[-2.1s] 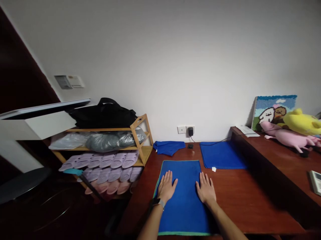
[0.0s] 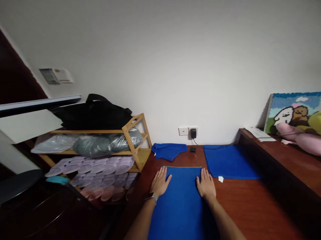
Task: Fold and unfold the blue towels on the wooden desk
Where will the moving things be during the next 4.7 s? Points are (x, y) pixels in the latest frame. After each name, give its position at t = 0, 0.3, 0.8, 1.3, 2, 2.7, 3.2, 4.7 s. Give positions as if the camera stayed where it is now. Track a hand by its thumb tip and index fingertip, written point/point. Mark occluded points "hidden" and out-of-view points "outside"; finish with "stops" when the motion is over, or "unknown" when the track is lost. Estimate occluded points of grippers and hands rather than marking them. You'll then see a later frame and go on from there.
left hand: (171, 175)/(167, 167) (171, 174)/(167, 167) (170, 174)/(167, 166) (189, 177)/(185, 169) (172, 178)/(167, 170) (172, 177)/(167, 168) (189, 177)/(185, 169) (182, 182)/(179, 172)

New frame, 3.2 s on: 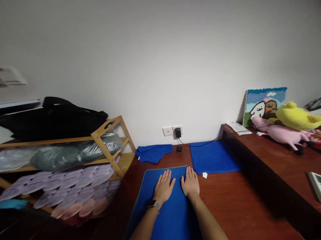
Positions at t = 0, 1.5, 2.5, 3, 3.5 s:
blue towel with white tag: (213, 157) (213, 157) (213, 159) (220, 188) (225, 210)
left hand: (174, 180)/(171, 171) (167, 186)/(164, 176) (142, 197)/(138, 186) (165, 226)/(165, 204) outside
right hand: (183, 176)/(188, 168) (183, 176)/(188, 168) (200, 176)/(201, 168) (200, 222)/(203, 203) outside/(203, 224)

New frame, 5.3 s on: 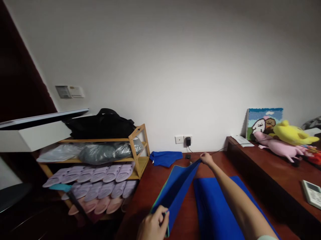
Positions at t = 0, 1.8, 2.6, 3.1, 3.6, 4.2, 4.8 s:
blue towel with green trim: (176, 190) (230, 210) (236, 209) (231, 168) (228, 208) (229, 207) (221, 175)
left hand: (165, 212)/(167, 214) outside (198, 164)/(194, 164) (202, 179)/(200, 178) unknown
right hand: (201, 158)/(200, 157) (293, 234)/(285, 228) (281, 161)/(276, 161) (282, 169)/(277, 167) (288, 233)/(283, 232) (222, 236)/(219, 215) (214, 188)/(215, 180)

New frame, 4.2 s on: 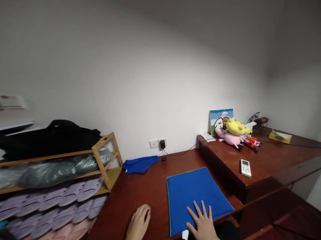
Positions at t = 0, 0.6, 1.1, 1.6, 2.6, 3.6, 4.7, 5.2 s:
blue towel with green trim: (196, 197) (191, 172) (190, 163) stops
blue towel with white tag: (140, 165) (140, 165) (140, 165) (140, 165) (138, 166) (151, 216) outside (160, 223)
left hand: (148, 211)/(151, 210) (124, 211)/(124, 203) (124, 211)/(124, 204) (125, 210)/(126, 203) (124, 216)/(126, 206) outside/(152, 230) (134, 206)/(134, 209) (74, 224)/(70, 227)
right hand: (187, 223)/(186, 206) (185, 185)/(186, 177) (185, 173)/(186, 168) (183, 180)/(185, 172) (139, 175)/(140, 169) (169, 228)/(164, 221) unknown

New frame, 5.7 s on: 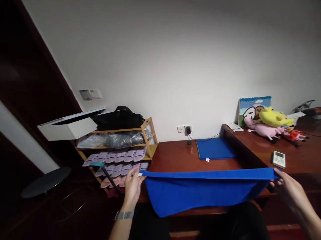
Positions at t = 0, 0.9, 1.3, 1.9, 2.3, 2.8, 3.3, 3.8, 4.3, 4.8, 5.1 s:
blue towel with white tag: (206, 190) (193, 173) (191, 180) (190, 180) (190, 172) stops
left hand: (139, 169)/(137, 167) (146, 182)/(143, 183) (151, 193)/(146, 195) (147, 188)/(146, 191) (164, 167)/(163, 163) (162, 169)/(160, 164) stops
right hand: (272, 169)/(272, 172) (245, 178)/(249, 185) (246, 187)/(246, 188) (241, 180)/(239, 179) (218, 163)/(217, 159) (224, 165)/(225, 160) (176, 168)/(177, 161) (214, 165)/(214, 160) (226, 164)/(227, 160) (187, 166)/(186, 159) (194, 166)/(194, 161)

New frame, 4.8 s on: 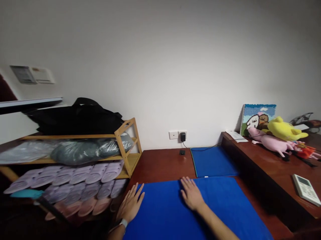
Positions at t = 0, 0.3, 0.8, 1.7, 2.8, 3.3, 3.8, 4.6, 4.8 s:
right hand: (183, 190)/(181, 179) (191, 190)/(190, 181) (230, 185)/(229, 178) (169, 195)/(172, 183) (205, 183)/(203, 174) (189, 192)/(188, 181) (230, 184)/(230, 177) (183, 191)/(182, 181) (209, 188)/(207, 179)

